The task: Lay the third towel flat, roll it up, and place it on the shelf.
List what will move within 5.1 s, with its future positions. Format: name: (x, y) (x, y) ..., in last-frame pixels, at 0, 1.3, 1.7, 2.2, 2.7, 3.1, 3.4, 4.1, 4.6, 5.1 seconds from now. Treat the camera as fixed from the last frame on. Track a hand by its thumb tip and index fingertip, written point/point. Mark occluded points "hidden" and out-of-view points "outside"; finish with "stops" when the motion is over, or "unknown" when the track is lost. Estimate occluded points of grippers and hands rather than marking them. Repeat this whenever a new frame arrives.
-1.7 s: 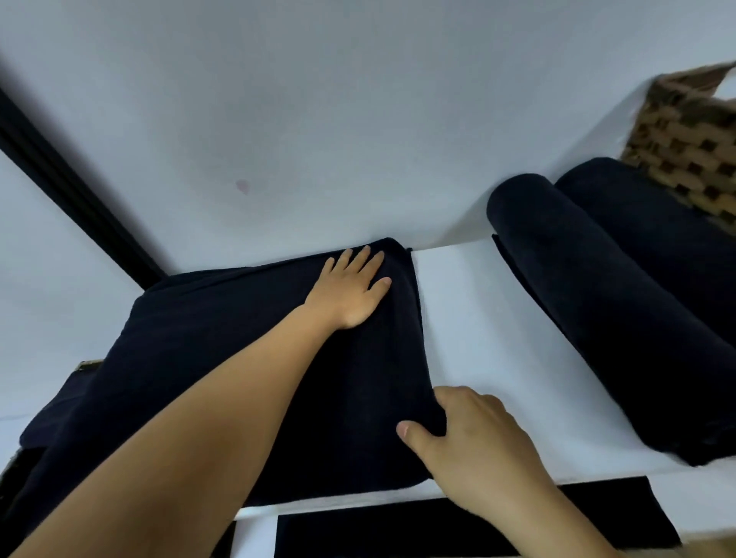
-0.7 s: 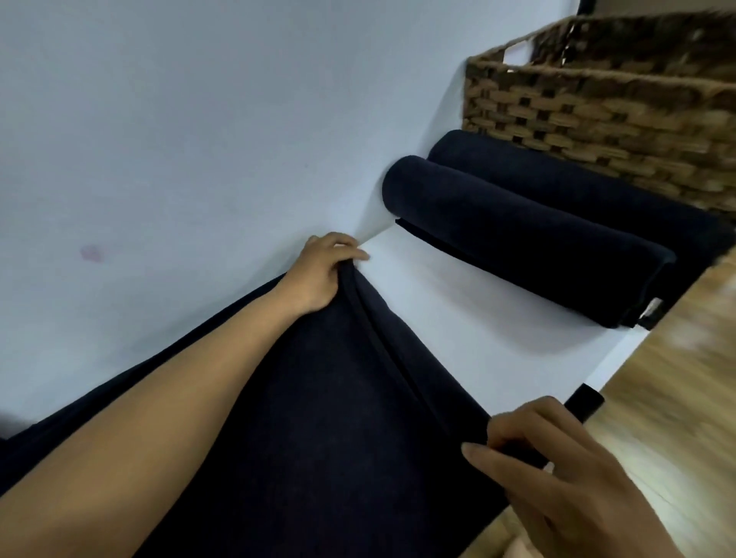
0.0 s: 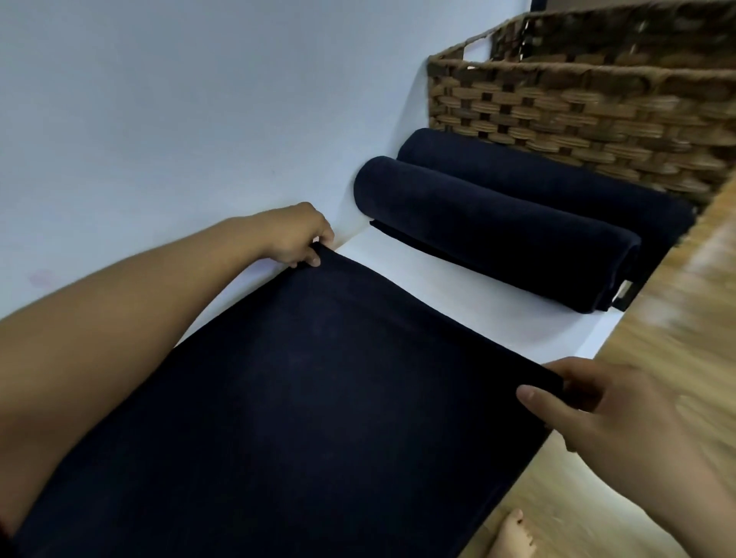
dark navy towel: (293, 420) (341, 398) (324, 395) (329, 395) (324, 391) (344, 391) (333, 395) (328, 397) (332, 400) (316, 403)
left hand: (315, 259)/(321, 261) (338, 237)/(336, 241) (329, 235)/(345, 238) (352, 237)/(358, 224) (343, 239)/(355, 237) (350, 225)/(341, 238) (345, 246)/(351, 240) (346, 253)/(367, 249) (335, 248)/(344, 237) (339, 258)/(338, 254)
right hand: (520, 392)/(526, 399) (592, 345)/(573, 341) (564, 361)/(542, 359) (548, 361)/(558, 350) (561, 374)/(568, 357) (594, 341)/(574, 345) (583, 345)/(559, 344) (535, 363)/(544, 351) (559, 352)/(557, 352) (484, 344)/(534, 360)

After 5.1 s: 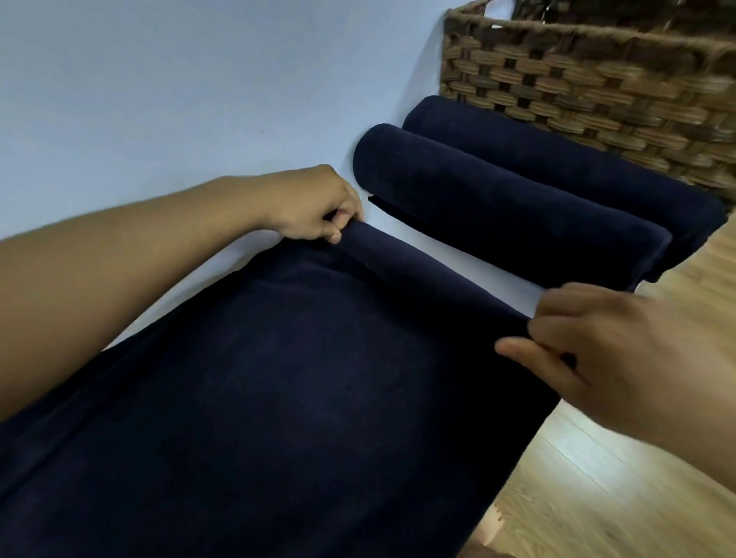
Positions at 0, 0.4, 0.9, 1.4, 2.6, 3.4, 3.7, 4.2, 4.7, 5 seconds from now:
dark navy towel: (305, 397) (308, 388) (316, 388) (315, 381) (313, 395) (311, 395) (318, 390) (337, 379) (331, 374) (340, 364)
left hand: (334, 235)/(334, 231) (332, 250)/(386, 242) (364, 264)/(382, 246) (365, 263)/(385, 246) (349, 299)/(377, 261) (317, 275)/(340, 245) (344, 258)/(376, 237) (347, 259)/(374, 230) (349, 286)/(375, 231) (360, 253)/(397, 230)
right hand: (499, 345)/(551, 365) (471, 316)/(465, 251) (451, 319)/(439, 309) (445, 309)/(464, 280) (415, 352)/(429, 279) (433, 385)/(423, 346) (428, 340)/(455, 312) (476, 328)/(494, 284) (429, 337)/(455, 282) (457, 326)/(477, 278)

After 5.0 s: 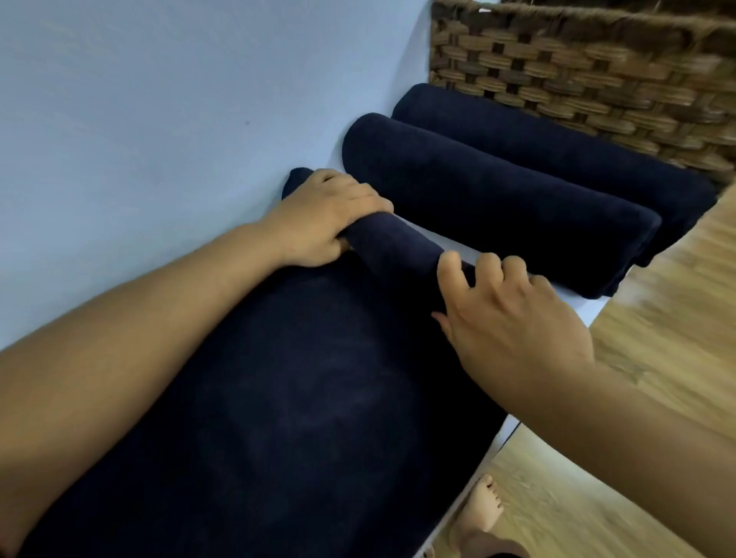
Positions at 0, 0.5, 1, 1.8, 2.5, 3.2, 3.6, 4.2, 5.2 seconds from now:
dark navy towel: (333, 357) (314, 373) (326, 362) (311, 369) (296, 385) (334, 352) (306, 372) (340, 349) (386, 346)
left hand: (351, 244)/(388, 220) (304, 277)/(333, 229) (364, 202)/(385, 215) (327, 236)/(352, 220) (306, 237)/(291, 194) (367, 220)/(389, 203) (307, 279)/(327, 241) (288, 265)/(284, 227) (349, 236)/(342, 207)
right hand: (449, 315)/(468, 267) (401, 374)/(417, 300) (414, 290)/(437, 272) (388, 338)/(415, 259) (395, 372)/(409, 310) (445, 297)/(426, 226) (378, 331)/(400, 231) (430, 309)/(436, 238) (469, 306)/(455, 230)

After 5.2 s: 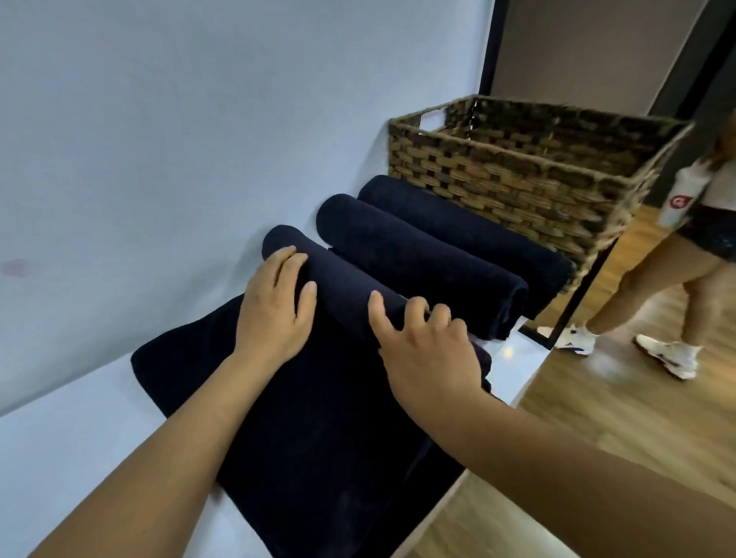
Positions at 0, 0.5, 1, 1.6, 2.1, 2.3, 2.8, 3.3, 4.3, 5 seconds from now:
dark navy towel: (328, 368) (343, 358) (361, 347) (329, 358) (333, 367) (321, 370) (332, 355) (306, 366) (283, 404) (414, 366)
left hand: (308, 283)/(306, 261) (331, 287)/(340, 266) (339, 295)/(346, 264) (303, 304)/(299, 268) (296, 309)/(295, 272) (281, 313)/(287, 282) (283, 284)/(275, 251) (244, 306)/(206, 281) (262, 338)/(244, 305) (305, 281)/(285, 291)
right hand: (388, 338)/(378, 282) (387, 353)/(398, 288) (388, 351)/(397, 286) (349, 384)/(333, 321) (353, 376)/(329, 303) (321, 401)/(301, 332) (363, 373)/(350, 295) (319, 408)/(331, 328) (341, 523)/(370, 396) (484, 468)/(514, 385)

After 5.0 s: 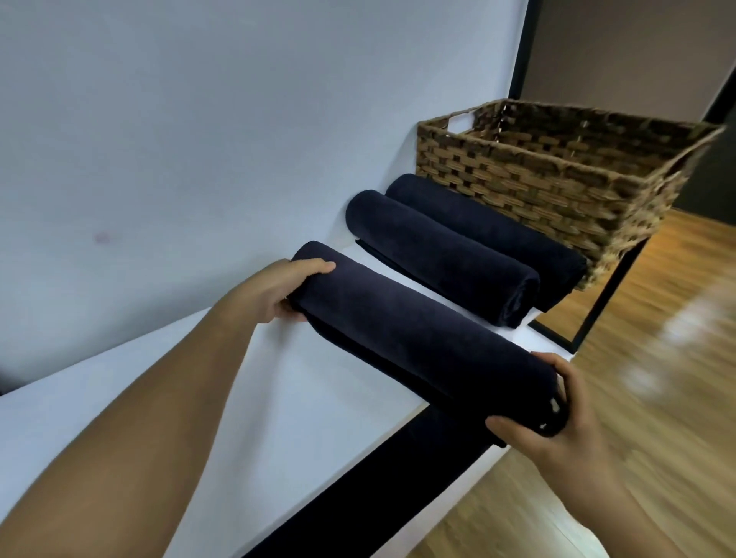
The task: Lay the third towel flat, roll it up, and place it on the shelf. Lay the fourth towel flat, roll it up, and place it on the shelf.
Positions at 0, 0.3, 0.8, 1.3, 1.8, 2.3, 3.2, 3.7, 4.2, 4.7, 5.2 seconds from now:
dark navy towel: (425, 339) (437, 333) (496, 207) (485, 206) (470, 198) (432, 171) stops
dark navy towel: (374, 500) (374, 500) (374, 500) (374, 500) (374, 500) (374, 500) (374, 500) (380, 483) (394, 535) outside outside
left hand: (334, 263)/(315, 273) (335, 255)/(334, 256) (426, 145)/(416, 127) (467, 141)/(427, 132) (515, 156)/(464, 146) (641, 369)/(607, 321) (398, 534)/(409, 542) (347, 551)/(350, 551) outside outside outside
right hand: (483, 431)/(515, 360) (521, 405)/(551, 327) (539, 226)/(591, 176) (534, 226)/(593, 173) (580, 238)/(597, 209) (586, 400)/(583, 384) (469, 458)/(471, 462) (514, 448)/(507, 450) (563, 453)/(555, 458) (618, 406)/(608, 399) (666, 373)/(667, 368)

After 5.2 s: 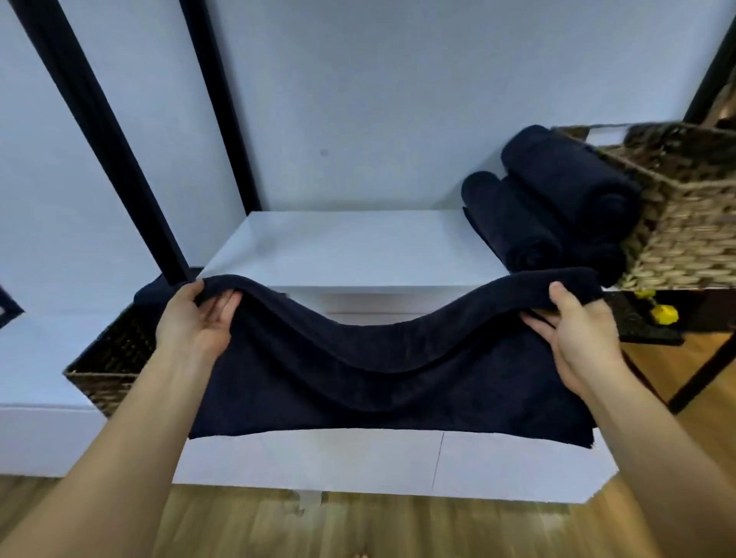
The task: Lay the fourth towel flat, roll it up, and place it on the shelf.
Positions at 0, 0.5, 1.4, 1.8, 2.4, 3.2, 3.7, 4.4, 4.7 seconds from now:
dark navy towel: (391, 374) (369, 275) (326, 235) (321, 235) (337, 231) (376, 244) (383, 255) (397, 235) (395, 232)
left hand: (209, 279)/(212, 277) (269, 191)/(270, 191) (305, 227)/(301, 217) (268, 229)/(268, 218) (299, 235)/(283, 223) (455, 222)/(450, 210) (455, 223)/(452, 210) (444, 206)/(444, 208) (439, 206)/(442, 213)
right hand: (553, 283)/(551, 276) (438, 192)/(447, 194) (341, 231)/(349, 218) (367, 232)/(377, 219) (411, 249)/(422, 233) (437, 278)/(453, 275) (480, 284)/(485, 274) (482, 296)/(475, 293) (469, 281)/(473, 292)

